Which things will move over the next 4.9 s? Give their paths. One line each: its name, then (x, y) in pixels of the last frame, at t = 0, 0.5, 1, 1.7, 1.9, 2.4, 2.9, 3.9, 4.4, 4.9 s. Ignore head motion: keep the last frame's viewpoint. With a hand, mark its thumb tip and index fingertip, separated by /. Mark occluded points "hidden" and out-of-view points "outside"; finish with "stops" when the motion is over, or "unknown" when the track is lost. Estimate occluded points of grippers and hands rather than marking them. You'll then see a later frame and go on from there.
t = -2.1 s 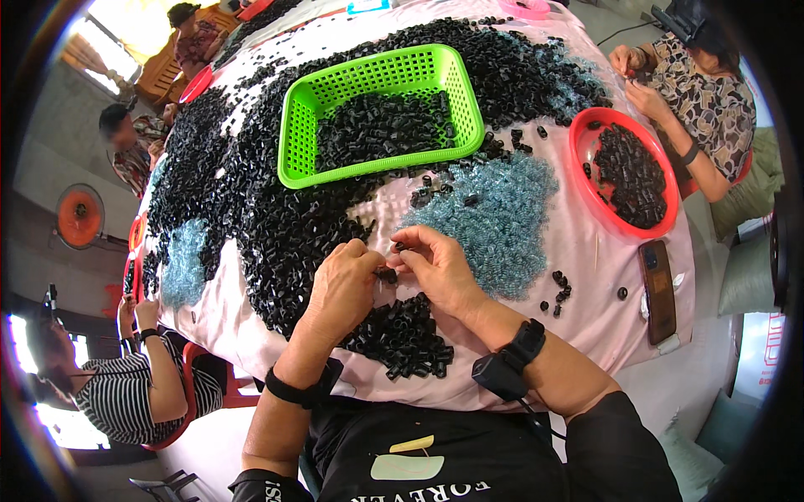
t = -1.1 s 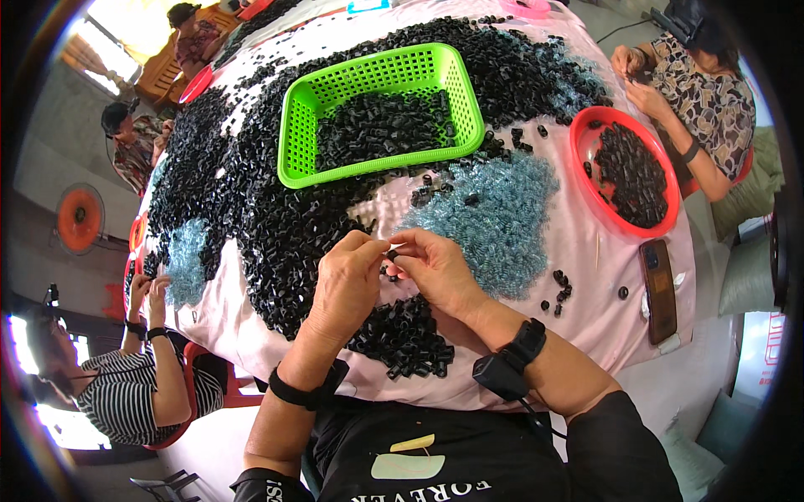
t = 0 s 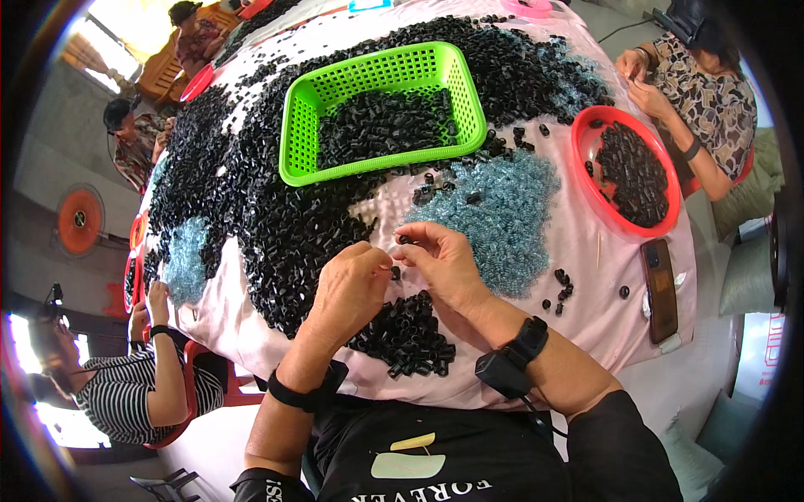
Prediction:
small black plastic cap: (402, 240) (404, 238) (401, 241) (401, 241) (401, 241) (393, 249) (395, 248) (399, 251) stops
left hand: (385, 275)/(387, 266) (372, 270)/(372, 262) (362, 298)/(369, 286) (376, 294)/(385, 286) (380, 292)/(387, 283) (383, 254)/(381, 243) (385, 248)/(386, 242) (402, 268)/(400, 233) (397, 263)/(393, 234) (398, 264)/(393, 240)
right hand: (401, 248)/(394, 236) (403, 243)/(395, 233) (399, 247)/(393, 239) (400, 248)/(393, 239) (401, 248)/(394, 239) (394, 254)/(387, 244) (394, 254)/(388, 244) (398, 245)/(391, 252) (396, 250)/(390, 260) (397, 248)/(391, 261)

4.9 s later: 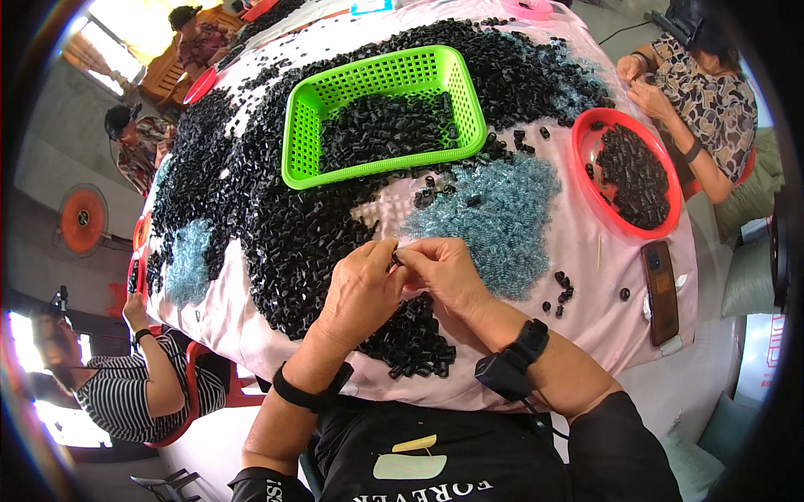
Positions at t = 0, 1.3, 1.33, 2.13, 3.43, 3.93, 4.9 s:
left hand: (400, 267)/(395, 243) (368, 221)/(367, 187) (372, 229)/(372, 203) (380, 250)/(380, 236) (394, 255)/(394, 248) (387, 239)/(391, 233) (388, 247)/(398, 237)
right hand: (399, 251)/(393, 264) (418, 229)/(408, 225) (419, 228)/(409, 224) (424, 225)/(414, 231) (402, 251)/(394, 242) (397, 254)/(390, 250) (397, 256)/(389, 250)

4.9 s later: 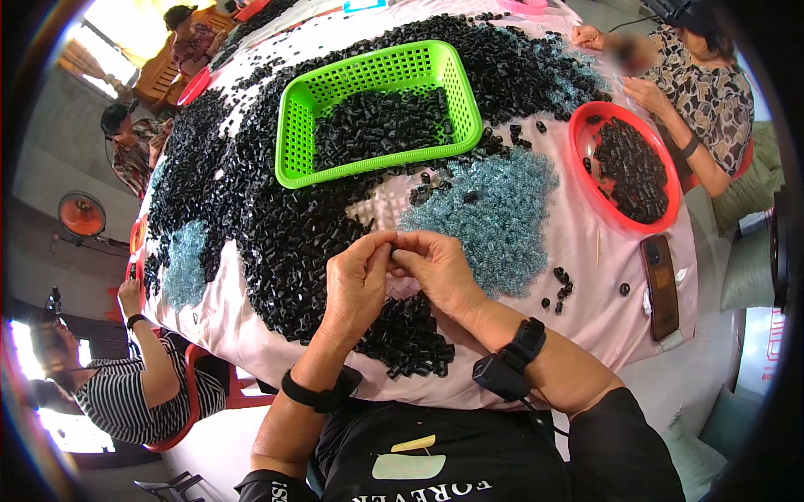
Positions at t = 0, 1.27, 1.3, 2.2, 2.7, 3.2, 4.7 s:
left hand: (383, 245)/(393, 235) (350, 281)/(364, 272) (347, 279)/(360, 271) (363, 288)/(384, 270) (343, 241)/(354, 215) (356, 256)/(371, 236) (372, 283)/(369, 275)

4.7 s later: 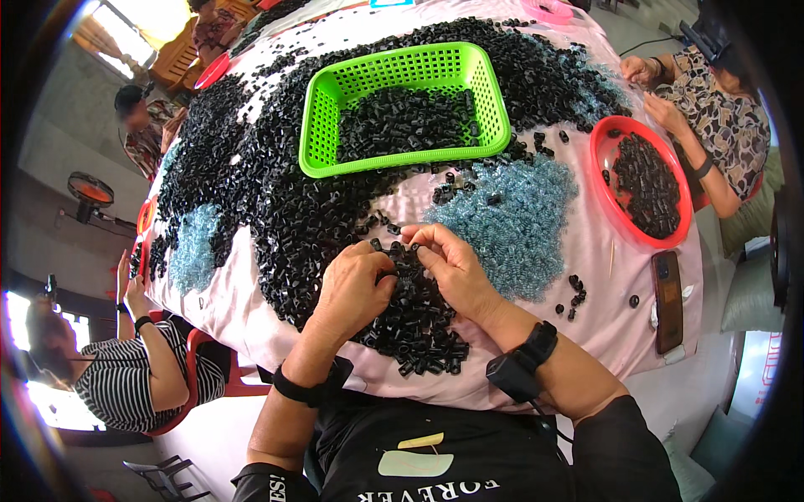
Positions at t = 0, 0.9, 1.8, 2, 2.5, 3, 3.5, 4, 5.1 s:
left hand: (390, 279)/(387, 270) (384, 269)/(380, 260) (398, 256)/(396, 247) (403, 259)/(405, 243) (396, 245)/(395, 237) (401, 245)/(403, 235) (402, 243)/(404, 237) (399, 248)/(400, 243) (414, 263)/(416, 240)

